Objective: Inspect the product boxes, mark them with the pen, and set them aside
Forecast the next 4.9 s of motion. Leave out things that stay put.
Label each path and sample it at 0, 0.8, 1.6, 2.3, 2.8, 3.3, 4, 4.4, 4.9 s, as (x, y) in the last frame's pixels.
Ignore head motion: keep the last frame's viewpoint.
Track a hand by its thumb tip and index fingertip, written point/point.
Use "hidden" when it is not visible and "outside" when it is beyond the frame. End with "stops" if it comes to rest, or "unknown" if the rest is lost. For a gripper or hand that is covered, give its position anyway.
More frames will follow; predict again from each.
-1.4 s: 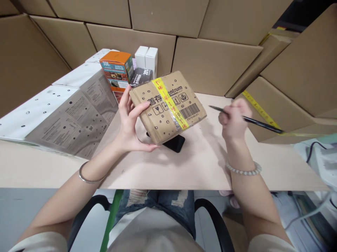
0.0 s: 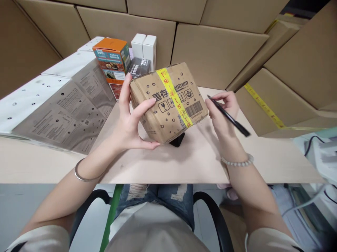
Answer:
small cardboard box with yellow tape: (168, 103) (158, 95) (161, 95) (161, 100) (159, 97) (157, 100) (152, 113) (138, 113) (119, 109)
black pen: (229, 116) hidden (185, 131) stops
black smartphone: (177, 140) (172, 137) (204, 112) (203, 126) (200, 130) (204, 113) (191, 106) (181, 113) (168, 116)
left hand: (158, 149)/(152, 102) (154, 141)/(137, 89) (160, 146)/(139, 97) (162, 144)/(150, 104) (164, 143)/(149, 103) (162, 145)/(150, 101) (170, 145)/(151, 118) (163, 147)/(158, 118) (152, 131)/(145, 108)
right hand: (205, 99)/(211, 99) (173, 133)/(173, 123) (193, 118)/(207, 102) (197, 157)/(215, 104) (197, 164)/(218, 106) (194, 151)/(222, 96) (184, 117)/(193, 102) (175, 120)/(182, 109) (165, 128)/(173, 114)

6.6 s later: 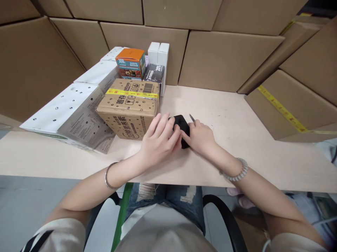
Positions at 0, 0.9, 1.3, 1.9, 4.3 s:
small cardboard box with yellow tape: (129, 107) (129, 107) (129, 107) (129, 107) (183, 112)
black smartphone: (182, 129) (180, 129) (191, 129) (196, 130) hidden
left hand: (178, 135)/(178, 127) (182, 169)/(175, 169) (189, 153)/(183, 154) (152, 117)/(160, 101) (151, 137)/(146, 100)
right hand: (180, 130)/(189, 127) (177, 137)/(189, 126) (187, 135)/(200, 130) (189, 129)/(204, 125) (222, 137)/(205, 125)

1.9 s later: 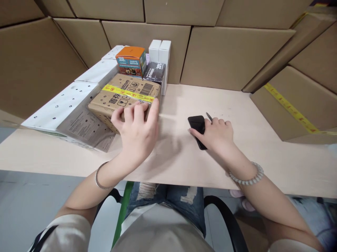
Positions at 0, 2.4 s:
small cardboard box with yellow tape: (126, 100) (183, 111)
left hand: (152, 116)/(159, 99) (149, 136)/(145, 99)
right hand: (191, 128)/(206, 124) (223, 137)/(206, 125)

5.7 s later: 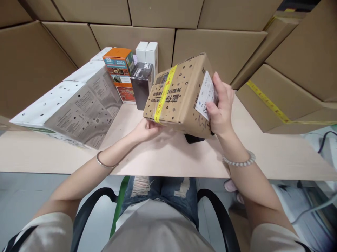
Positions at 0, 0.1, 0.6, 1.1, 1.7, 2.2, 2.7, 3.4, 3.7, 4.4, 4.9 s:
small cardboard box with yellow tape: (180, 97) (179, 95) (173, 102) (171, 102) (170, 102) (168, 101) (167, 101) (166, 100) (166, 100) (167, 97) (167, 96)
black pen: hidden hidden (201, 118) (207, 125) (204, 118) (234, 105) (220, 99) (204, 83) (203, 84) (201, 110) (196, 114)
left hand: (164, 131)/(167, 117) (160, 132)/(166, 114) (145, 114)/(149, 96) (144, 116)/(144, 94) (144, 114)/(144, 94) (144, 113)/(145, 95) (147, 115)/(143, 93) (147, 115)/(145, 93) (148, 116)/(145, 94) (160, 133)/(153, 93) (160, 129)/(151, 92)
right hand: (207, 105)/(208, 76) (209, 105)/(210, 76) (203, 105)/(191, 95) (202, 111)/(207, 112) (200, 113)/(198, 106) (221, 84)/(218, 95) (165, 117)/(184, 113) (171, 111)/(191, 110) (173, 110)/(192, 112) (199, 115)/(207, 127) (193, 119)/(204, 125)

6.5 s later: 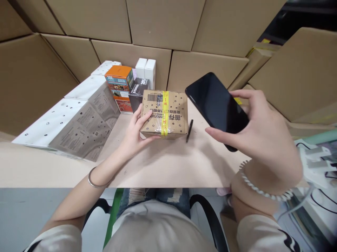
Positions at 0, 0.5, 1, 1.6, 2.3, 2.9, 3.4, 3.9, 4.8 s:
small cardboard box with yellow tape: (164, 114) (160, 110) (160, 111) (165, 110) (165, 110) (165, 110) (166, 109) (171, 106) (192, 91)
black smartphone: (217, 109) (204, 119) (205, 117) (180, 153) (162, 157) stops
left hand: (159, 139)/(152, 111) (158, 138)/(152, 112) (159, 139)/(152, 112) (158, 134)/(151, 109) (157, 129)/(144, 103) (155, 130)/(146, 108) (158, 132)/(150, 109) (157, 134)/(152, 111) (157, 137)/(159, 122)
right hand: (203, 127)/(223, 97) (197, 150)/(204, 111) (195, 146)/(204, 108) (188, 168)/(176, 142) (167, 170)/(162, 149) (165, 172)/(160, 149) (163, 131)/(160, 114) (160, 118)/(164, 106) (191, 98)/(192, 85)

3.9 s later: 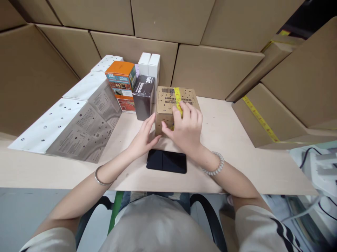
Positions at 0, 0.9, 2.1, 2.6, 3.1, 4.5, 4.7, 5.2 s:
small cardboard box with yellow tape: (177, 110) (199, 91) stops
black pen: (195, 132) (195, 132) (193, 135) (208, 147) hidden hidden hidden hidden
dark brown snack box: (144, 97) (144, 97) (144, 97) (145, 97) (153, 111) (163, 134) (172, 126) (170, 135)
left hand: (160, 137)/(156, 112) (160, 139)/(163, 124) (148, 120)/(127, 109) (150, 115)/(134, 106) (151, 126)/(140, 115) (161, 153)/(155, 122) (160, 150)/(155, 121) (157, 138)/(158, 120)
right hand: (164, 120)/(169, 107) (197, 97)/(199, 84) (193, 122)/(194, 123) (200, 127)/(206, 132) unknown

